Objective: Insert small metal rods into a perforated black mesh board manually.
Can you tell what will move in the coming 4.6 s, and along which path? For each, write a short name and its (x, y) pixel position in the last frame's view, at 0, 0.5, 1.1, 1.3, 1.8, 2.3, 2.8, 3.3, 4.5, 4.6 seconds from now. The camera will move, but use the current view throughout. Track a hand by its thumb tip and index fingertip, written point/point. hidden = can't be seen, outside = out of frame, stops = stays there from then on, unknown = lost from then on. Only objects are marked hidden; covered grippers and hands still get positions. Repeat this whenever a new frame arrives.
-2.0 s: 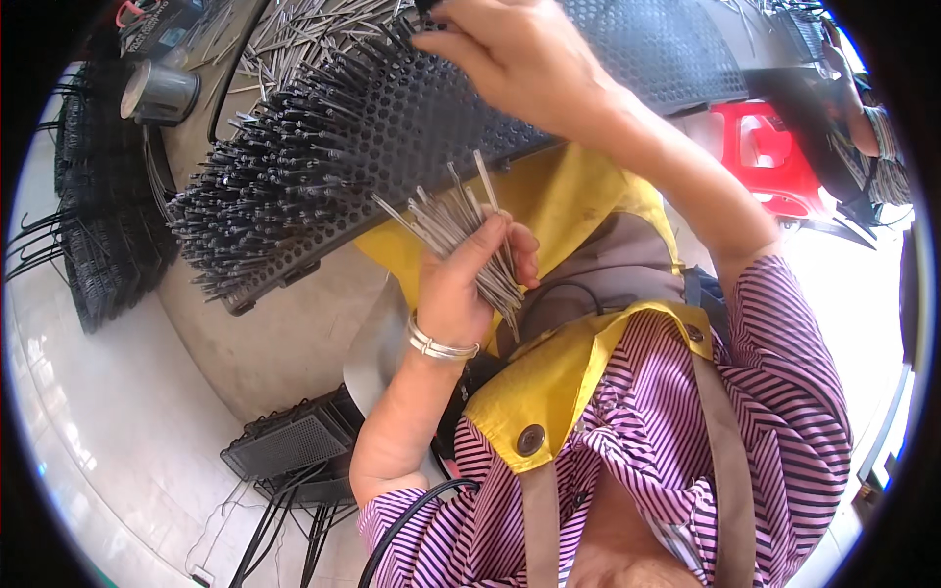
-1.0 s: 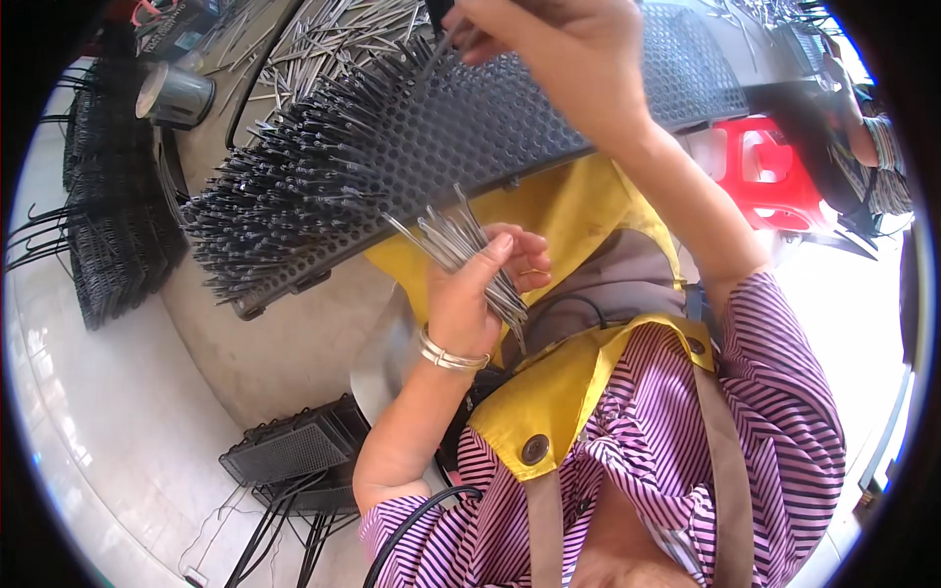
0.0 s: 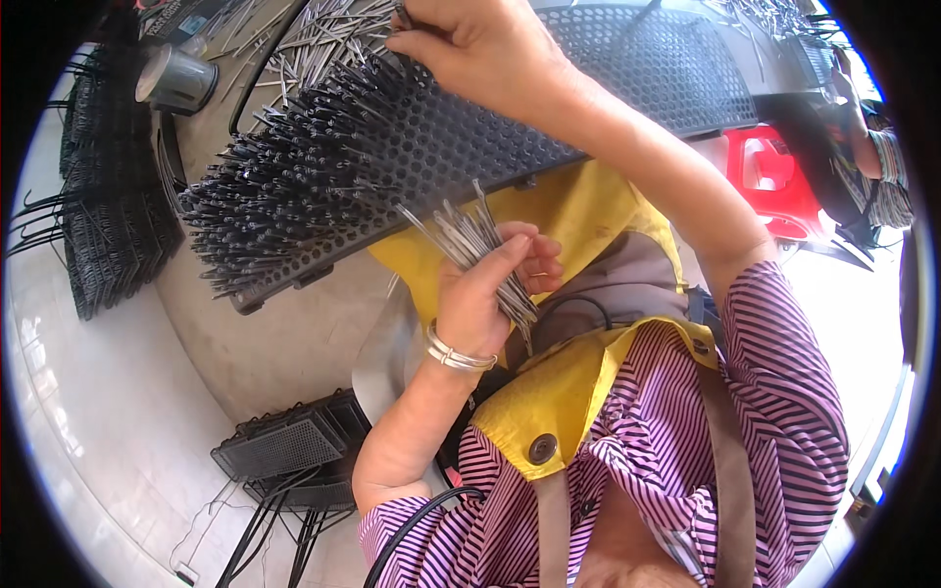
bundle of thin metal rods: (478, 253) (478, 251) (480, 250) (482, 248) (488, 257) (475, 258) (458, 259) (471, 262) stops
small bunch of metal rods: hidden hidden hidden hidden (505, 220) (543, 185) (555, 129) (507, 25) (439, 8) (439, 9)
left hand: (514, 240)/(530, 230) (519, 240)/(531, 232) (519, 241)/(534, 230) (524, 244)/(540, 230) (528, 265)/(549, 243) (524, 242)/(537, 236) (503, 234)/(526, 227) (508, 240)/(534, 229) stops
right hand: (410, 37)/(444, 31) (414, 27)/(424, 12) (420, 55)/(411, 36) (418, 64)/(411, 48) (512, 252)/(519, 240) (536, 177)/(533, 172) (553, 119)/(550, 107) outside (441, 27)/(472, 15) (440, 26)/(468, 12)

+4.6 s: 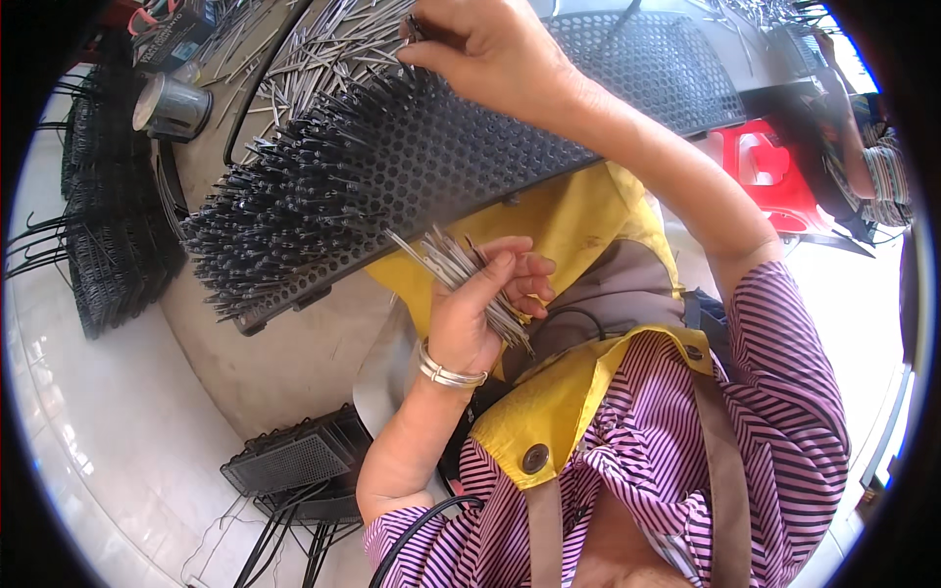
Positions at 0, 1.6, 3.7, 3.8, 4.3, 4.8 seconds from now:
small bunch of metal rods: (413, 32) (386, 46) hidden hidden hidden hidden
left hand: (498, 255)/(523, 242) (502, 254)/(523, 238) (505, 257)/(525, 240) (505, 257)/(525, 240) (508, 260)/(530, 240) (521, 271)/(541, 260)
right hand: (415, 50)/(443, 33) (397, 37)/(418, 36) (456, 85)/(461, 69) (446, 94)/(449, 73) (487, 143)/(486, 120) (498, 267)/(491, 254)

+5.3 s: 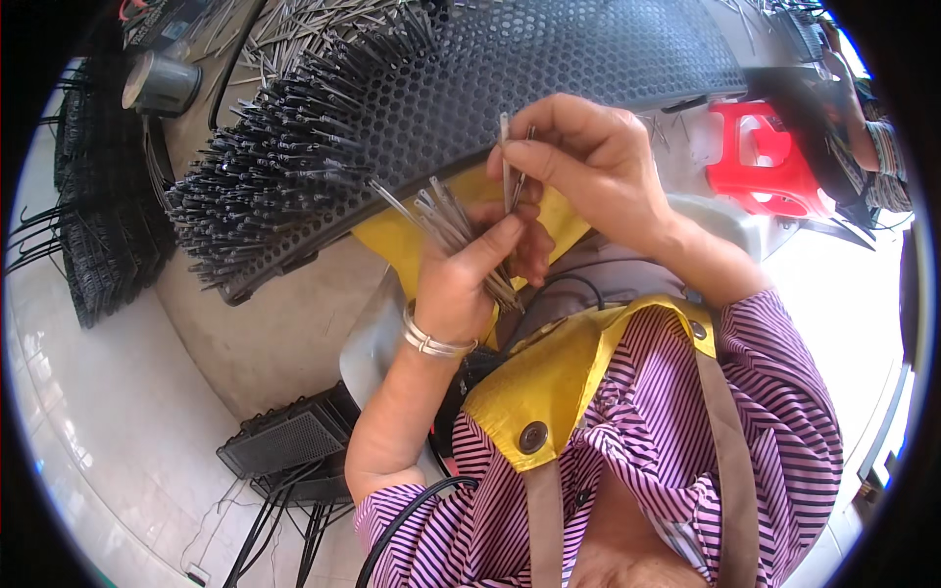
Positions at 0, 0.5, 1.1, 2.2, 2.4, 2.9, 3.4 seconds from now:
small bunch of metal rods: (513, 168) (520, 123) (416, 31) (407, 33) (402, 31) (400, 42) (404, 53)
right hand: (518, 152)/(507, 143) (532, 80)/(522, 57) outside (417, 25)/(427, 5) (410, 29)/(417, 8) (409, 27)/(415, 13) (414, 37)/(419, 26)

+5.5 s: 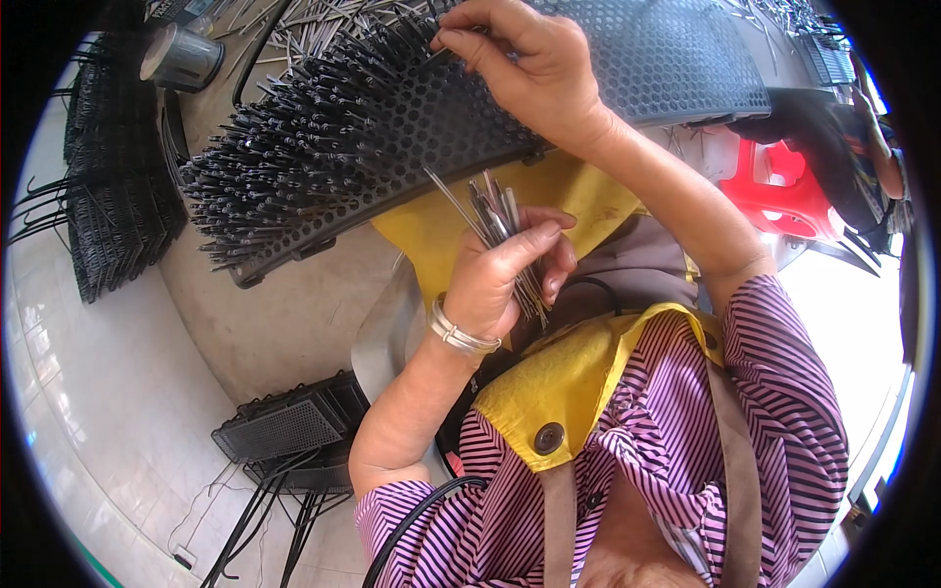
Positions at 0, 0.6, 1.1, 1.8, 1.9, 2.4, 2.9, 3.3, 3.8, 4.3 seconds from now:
small bunch of metal rods: (444, 44) (444, 45) (447, 45) (393, 23) (383, 32) (391, 16) hidden hidden hidden hidden
thin metal rod: hidden hidden hidden hidden hidden hidden hidden hidden (520, 179) (531, 148)
right hand: (457, 34)/(464, 21) (457, 32)/(464, 21) (459, 30)/(466, 19) (417, 17)/(438, 14) (415, 25)/(433, 22) (408, 20)/(424, 10) (413, 40)/(425, 28) (491, 198)/(481, 176) (519, 125)/(514, 125) (538, 85)/(532, 84)

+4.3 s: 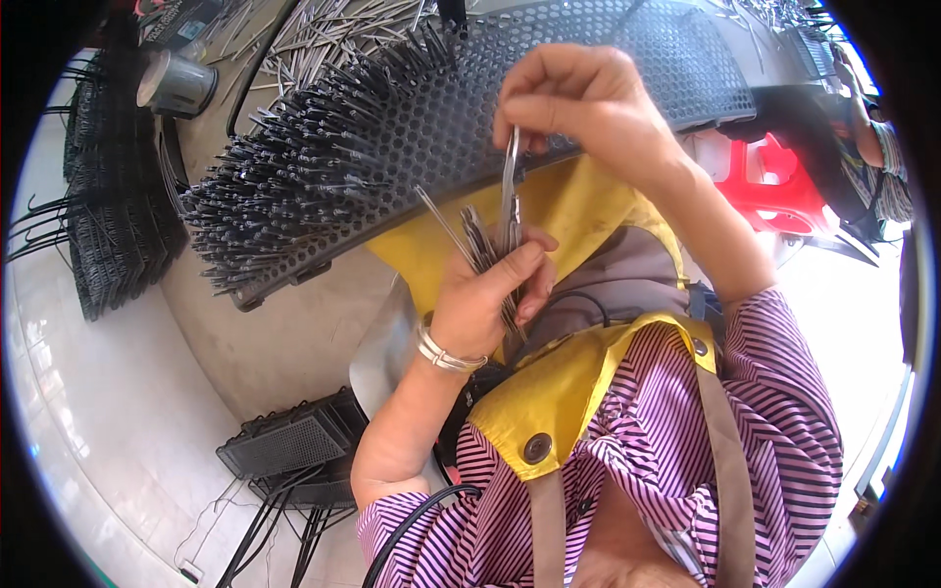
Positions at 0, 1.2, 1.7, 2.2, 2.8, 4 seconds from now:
thin metal rod: (510, 169) (418, 38) (412, 36) hidden hidden hidden
thin metal rod: hidden (493, 180) (493, 179) (499, 193) (506, 211) (531, 98)
right hand: (513, 106)/(509, 105) (445, 2)/outside (434, 10)/outside (416, 61)/(397, 43) (480, 157)/(467, 145) (572, 32)/(556, 36)

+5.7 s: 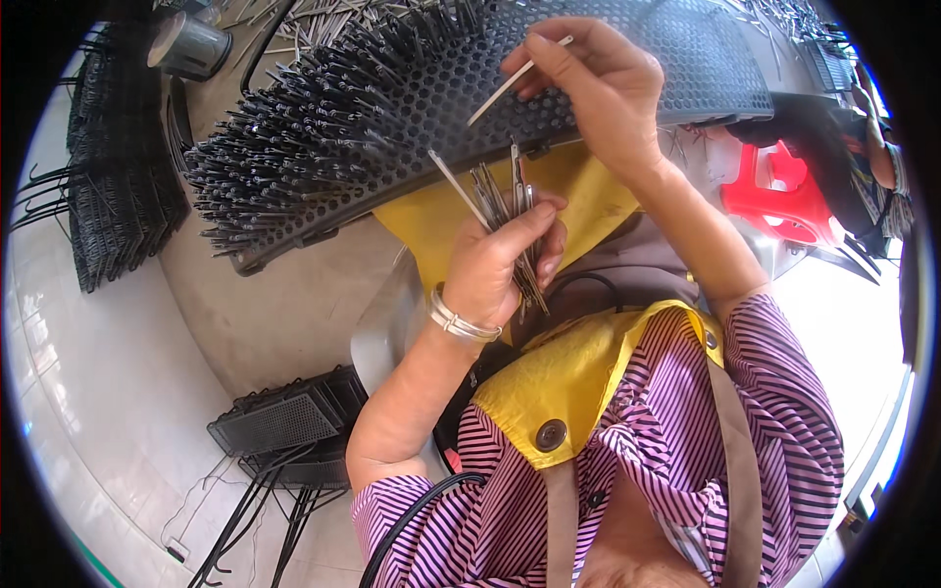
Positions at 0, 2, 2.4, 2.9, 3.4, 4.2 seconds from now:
thin metal rod: (515, 81) (513, 75) (526, 46) (472, 24) hidden hidden
right hand: (539, 44)/(526, 34) (536, 41)/(531, 32) (568, 7)/outside outside (428, 63)/(417, 36) (488, 71)/(484, 60)

